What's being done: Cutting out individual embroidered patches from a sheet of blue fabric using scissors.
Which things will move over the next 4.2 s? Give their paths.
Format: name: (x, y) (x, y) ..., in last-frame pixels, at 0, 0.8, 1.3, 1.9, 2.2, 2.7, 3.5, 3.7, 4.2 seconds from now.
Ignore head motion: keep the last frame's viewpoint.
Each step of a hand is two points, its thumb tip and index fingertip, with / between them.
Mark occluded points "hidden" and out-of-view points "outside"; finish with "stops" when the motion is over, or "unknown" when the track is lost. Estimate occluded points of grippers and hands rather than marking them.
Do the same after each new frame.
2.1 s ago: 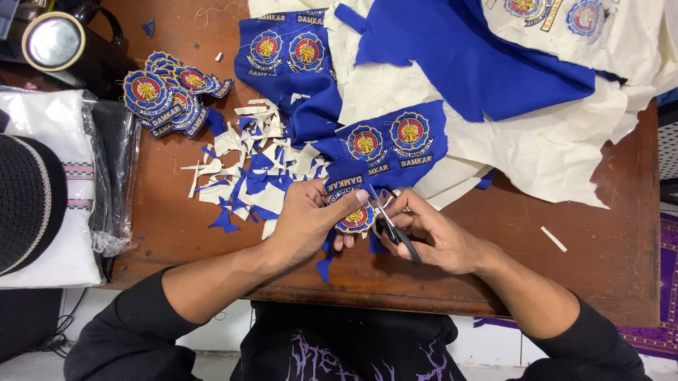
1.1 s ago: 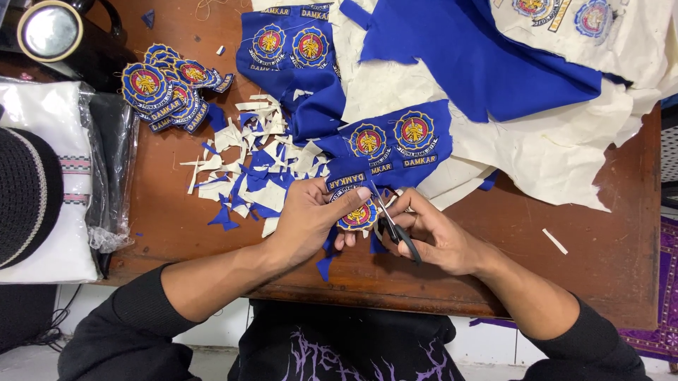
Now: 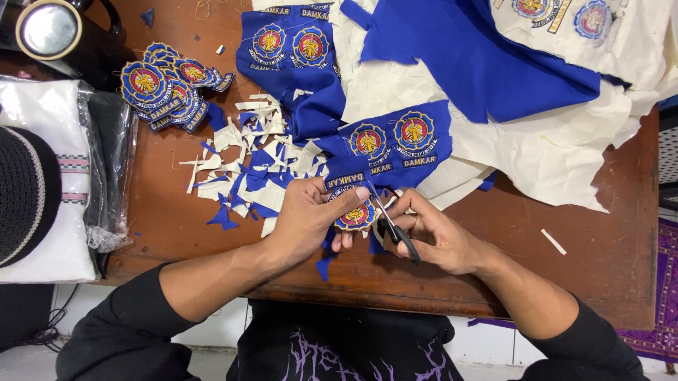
left hand: (366, 194)/(360, 209) (365, 193)/(361, 208) (362, 188)/(360, 195) (362, 195)/(361, 202) (362, 193)/(362, 202) (362, 193)/(362, 202) (363, 196)/(363, 203) (362, 199)/(362, 206) (360, 199)/(359, 207)

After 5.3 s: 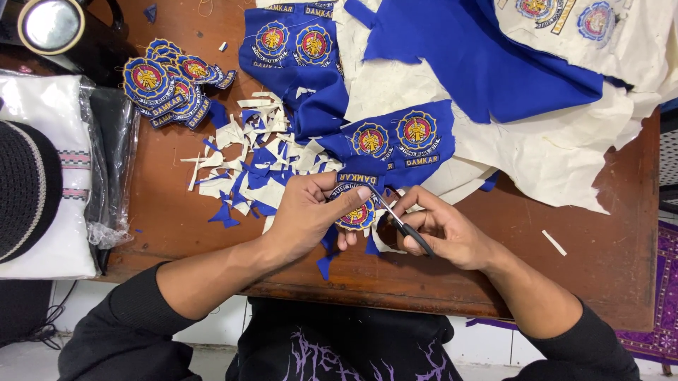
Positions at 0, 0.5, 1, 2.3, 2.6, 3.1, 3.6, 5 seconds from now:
embroidered DAMKAR patch with blue fabric edge: (355, 205) (357, 207) (356, 207) (360, 209) (360, 209) (360, 209) (363, 217) (360, 216)
left hand: (365, 195)/(367, 201) (366, 196)/(368, 204) (366, 196)/(368, 202) (362, 198)/(369, 204) (360, 200)/(366, 205) (359, 200)/(362, 209) (367, 203)/(369, 216) (366, 205)/(372, 212)

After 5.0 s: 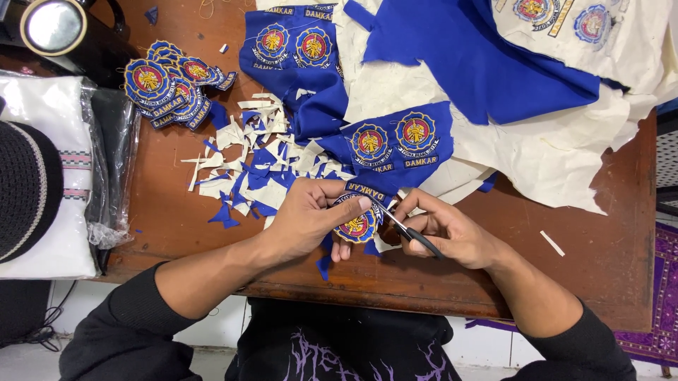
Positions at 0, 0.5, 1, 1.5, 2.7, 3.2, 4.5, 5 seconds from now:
black-handled scissors: (406, 228) (406, 230) (405, 229) (403, 227) (412, 235) (403, 244) (393, 231) (385, 210)
embroidered DAMKAR patch with blue fabric edge: (359, 216) (359, 220) (357, 218) (359, 215) (376, 221) (376, 220) (382, 198) (367, 183)
left hand: (365, 205)/(371, 212) (365, 209)/(372, 214) (364, 207)/(370, 215) (365, 202)/(373, 208) (371, 207)/(373, 215) (372, 206)/(371, 219) (381, 176)/(363, 201) (372, 157)/(382, 150)
right hand: (412, 246)/(394, 224) (413, 248)/(396, 226) (409, 248)/(394, 226) (409, 245)/(393, 221) (405, 248)/(392, 223) (393, 247)/(390, 215) (376, 228)/(378, 205) (369, 208)/(376, 187)

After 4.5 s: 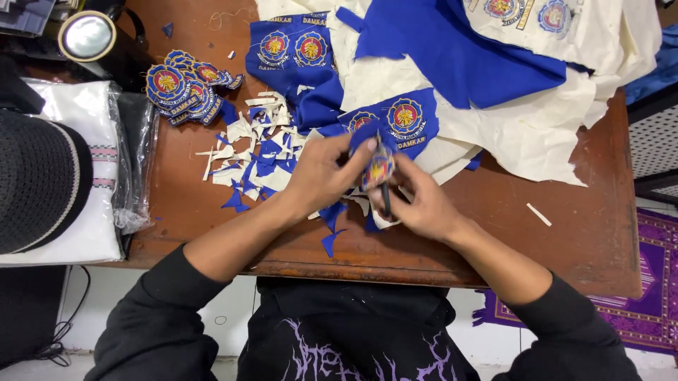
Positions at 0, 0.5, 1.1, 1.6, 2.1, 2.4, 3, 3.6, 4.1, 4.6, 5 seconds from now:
black-handled scissors: (386, 195) (378, 178) (384, 186) (389, 188) (393, 191) stops
embroidered DAMKAR patch with blue fabric edge: (374, 164) (360, 152) (356, 163) (361, 170) (363, 168) (361, 175) (363, 175) (362, 173) (362, 177) (362, 183) (357, 175)
left hand: (371, 143)/(358, 168) (363, 128)/(371, 123) (348, 143)/(357, 152) (359, 149)/(348, 167) (358, 145)/(343, 169) (362, 150)/(341, 174) (357, 151)/(342, 173) (361, 151)/(362, 170) (358, 152)/(349, 174) (361, 161)/(346, 180) (362, 148)/(353, 172)
right hand: (370, 192)/(372, 173) (364, 178)/(369, 159) (366, 186)/(368, 171) (373, 191)/(352, 146) (378, 195)/(362, 146) (369, 200)/(350, 152) (374, 199)/(357, 168) (375, 201)/(356, 173) (376, 204)/(363, 180) (382, 202)/(354, 158) (380, 212)/(358, 161)

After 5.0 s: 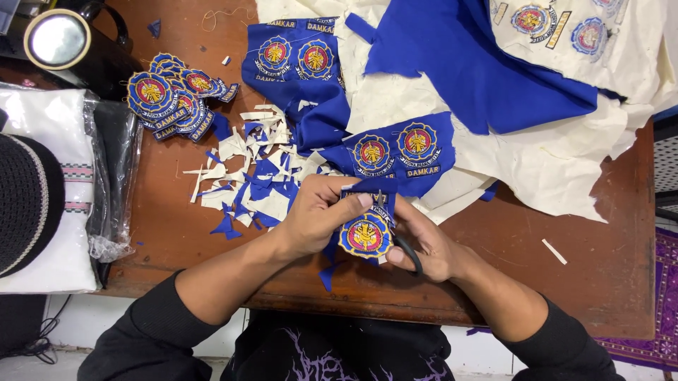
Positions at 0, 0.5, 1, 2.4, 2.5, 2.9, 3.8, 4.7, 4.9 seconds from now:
black-handled scissors: (402, 243) (400, 254) (383, 224) (387, 203) (393, 199) (394, 199) (396, 215) (400, 225) (401, 232)
embroidered DAMKAR patch with blue fabric edge: (367, 226) (376, 224) (364, 191) (362, 188) (365, 189) (366, 191) (365, 203) (374, 207) (376, 209)
left hand: (373, 196)/(362, 223) (367, 200)/(371, 215) (388, 206)/(370, 155) (372, 171)/(379, 170) (376, 171)/(375, 176) (378, 175)/(372, 176) (378, 189)/(376, 184) (383, 182)/(374, 189) (385, 184)/(373, 191)
right hand: (388, 263)/(366, 199) (378, 259)/(373, 190) (378, 214)/(384, 189) (374, 211)/(381, 185) (382, 209)/(382, 191) (386, 213)/(383, 195) (385, 226)/(390, 196) (380, 232)/(384, 202) (383, 233)/(383, 204)

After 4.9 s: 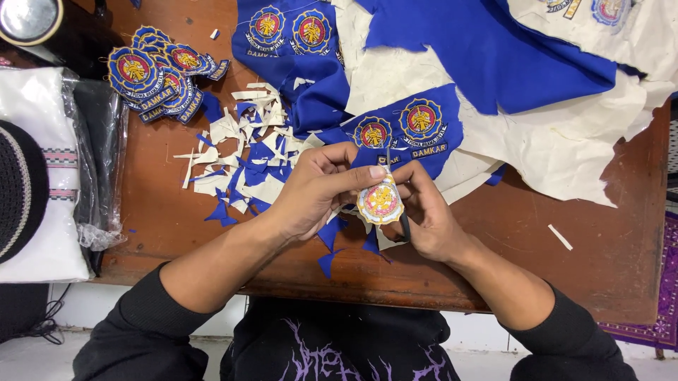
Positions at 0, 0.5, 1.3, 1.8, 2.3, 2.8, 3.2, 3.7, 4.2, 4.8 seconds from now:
black-handled scissors: (405, 220) (404, 235) (407, 239) hidden hidden hidden (405, 172) (413, 186) (404, 179) (429, 164)
embroidered DAMKAR patch with blue fabric edge: (378, 197) (387, 202) (387, 206) (386, 206) (386, 206) (386, 210) (371, 188) (379, 167) (373, 176) (373, 200)
left hand: (388, 170)/(376, 178) (379, 180)/(366, 189) (378, 187)/(366, 194) (377, 184)/(367, 192) (378, 184)/(366, 191) (381, 187)/(370, 193) (373, 159)/(357, 174) (359, 152)/(348, 164) (363, 160)/(368, 154) (384, 179)/(383, 159)
right hand: (385, 222)/(386, 190) (381, 230)/(380, 190) (379, 233)/(377, 198) (375, 235)/(377, 199) (375, 235)/(378, 199) (374, 223)/(376, 201) (392, 188)/(396, 166) (391, 207)/(400, 174) (389, 192)/(398, 167) (400, 179)/(422, 146)

